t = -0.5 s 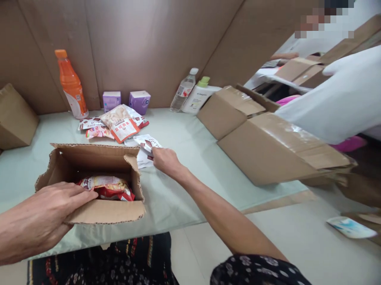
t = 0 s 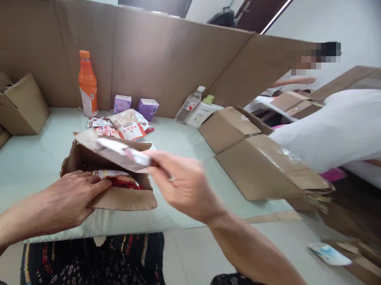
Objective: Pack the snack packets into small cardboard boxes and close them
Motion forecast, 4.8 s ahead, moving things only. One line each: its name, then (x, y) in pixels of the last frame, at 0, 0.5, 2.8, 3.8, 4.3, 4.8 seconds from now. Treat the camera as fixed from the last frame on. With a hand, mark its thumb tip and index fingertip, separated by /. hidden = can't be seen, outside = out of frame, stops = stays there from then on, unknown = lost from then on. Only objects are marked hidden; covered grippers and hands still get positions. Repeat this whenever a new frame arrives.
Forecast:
small cardboard box: (110, 178) (106, 174) hidden (114, 175) (103, 167) (138, 161)
white snack packet: (155, 157) (155, 157) (104, 169) hidden hidden hidden

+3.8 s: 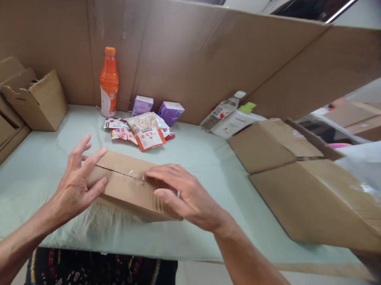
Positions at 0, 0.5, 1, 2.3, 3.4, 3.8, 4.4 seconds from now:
small cardboard box: (131, 186) (120, 174) (164, 173) (235, 141) (246, 143) stops
small cardboard box with torn flaps: (39, 103) (39, 103) (39, 103) (39, 103) (39, 103) (37, 104) (39, 114)
left hand: (102, 175)/(109, 154) (87, 181)/(102, 160) (147, 170)/(160, 155) (201, 146)/(201, 126) (150, 221)/(159, 210) (44, 103)/(33, 89) (47, 112)/(25, 89)
right hand: (156, 186)/(144, 176) (143, 209)/(137, 172) (190, 204)/(184, 182) (247, 158)/(251, 145) (161, 163)/(159, 157) stops

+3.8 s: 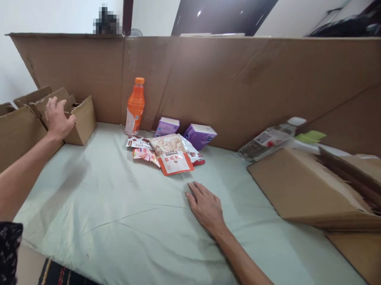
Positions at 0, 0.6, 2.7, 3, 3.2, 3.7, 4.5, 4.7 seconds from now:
small cardboard box with torn flaps: (76, 121) (74, 131) (152, 189) (155, 191) (155, 190) (149, 184) (154, 191) (154, 191)
beige and orange snack pouch: (171, 154) (171, 154) (175, 146) (174, 146) (202, 177) (224, 220) outside outside
left hand: (81, 120)/(75, 109) (82, 128)/(70, 110) (118, 205)/(116, 195) (120, 205)/(115, 193) (120, 205)/(117, 191) (109, 193)/(101, 167) outside outside
right hand: (189, 192)/(186, 185) (188, 190)/(186, 184) (191, 165)/(192, 163) (182, 166)/(186, 172) (215, 195)/(220, 202) (232, 217)/(231, 214) outside outside

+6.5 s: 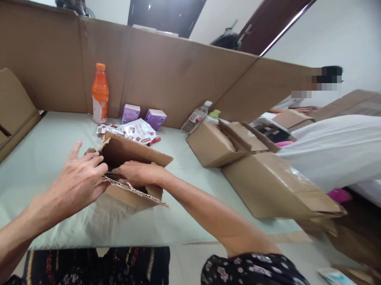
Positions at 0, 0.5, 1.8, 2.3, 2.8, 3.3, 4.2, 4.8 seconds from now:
beige and orange snack pouch: (122, 179) (127, 186) (136, 189) stops
white snack packet: (139, 131) (139, 131) (204, 117) (120, 180) (124, 180) (124, 180) (124, 180) hidden
white snack packet: hidden hidden hidden (146, 128) (139, 130) (151, 122) (137, 164) (117, 183)
left hand: (103, 177)/(101, 179) (100, 181)/(100, 189) (108, 182)/(110, 190) (104, 182)/(114, 180) (103, 184)/(114, 185) (108, 183)/(113, 186) (106, 184)/(107, 188) (106, 182)/(111, 185)
right hand: (118, 178)/(115, 181) (120, 174)/(114, 177) (186, 151)/(181, 149) (133, 186)/(125, 190) (144, 133)/(149, 127) (152, 124)/(156, 125) (157, 167)/(146, 170) (162, 172)/(154, 177)

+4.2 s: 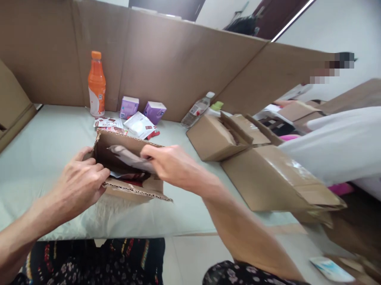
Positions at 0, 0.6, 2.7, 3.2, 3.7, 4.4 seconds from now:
small cardboard box with torn flaps: (128, 170) (128, 168) (120, 173) (120, 176) (120, 177) (122, 181)
white snack packet: (131, 158) (110, 178) stops
white snack packet: (139, 124) (139, 124) (174, 88) (117, 165) (108, 168) (107, 173)
left hand: (99, 179)/(101, 182) (100, 177)/(105, 180) (85, 192)/(100, 194) (88, 193)/(100, 194) (82, 199)/(96, 191) (82, 207)/(102, 198)
right hand: (151, 161)/(140, 164) (156, 166)/(147, 171) (154, 119)/(148, 121) (145, 164)/(138, 169) (127, 169)/(121, 171) (117, 177)/(108, 175)

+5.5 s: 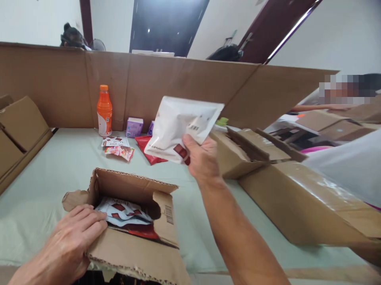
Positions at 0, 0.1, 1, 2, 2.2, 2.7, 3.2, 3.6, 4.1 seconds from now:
small cardboard box with torn flaps: (132, 222) (134, 224) (133, 207) (134, 204) (134, 203) (135, 207) (125, 198) (238, 207) (296, 200)
white snack packet: (183, 129) (172, 138) (147, 151) stops
left hand: (85, 239)/(109, 230) (87, 239)/(110, 231) (85, 226)/(86, 204) (94, 209)/(93, 181) (96, 203)/(99, 183) (95, 204)/(107, 194) (95, 211)/(103, 187) (185, 188)/(193, 175) (189, 242)/(200, 229)
right hand: (181, 134)/(181, 131) (172, 138)/(173, 134) (177, 177)/(171, 168) (164, 204)/(166, 179) (171, 204)/(164, 182) (165, 255)/(158, 208) (151, 231)/(145, 199) (241, 233)/(242, 211) (299, 218)/(318, 207)

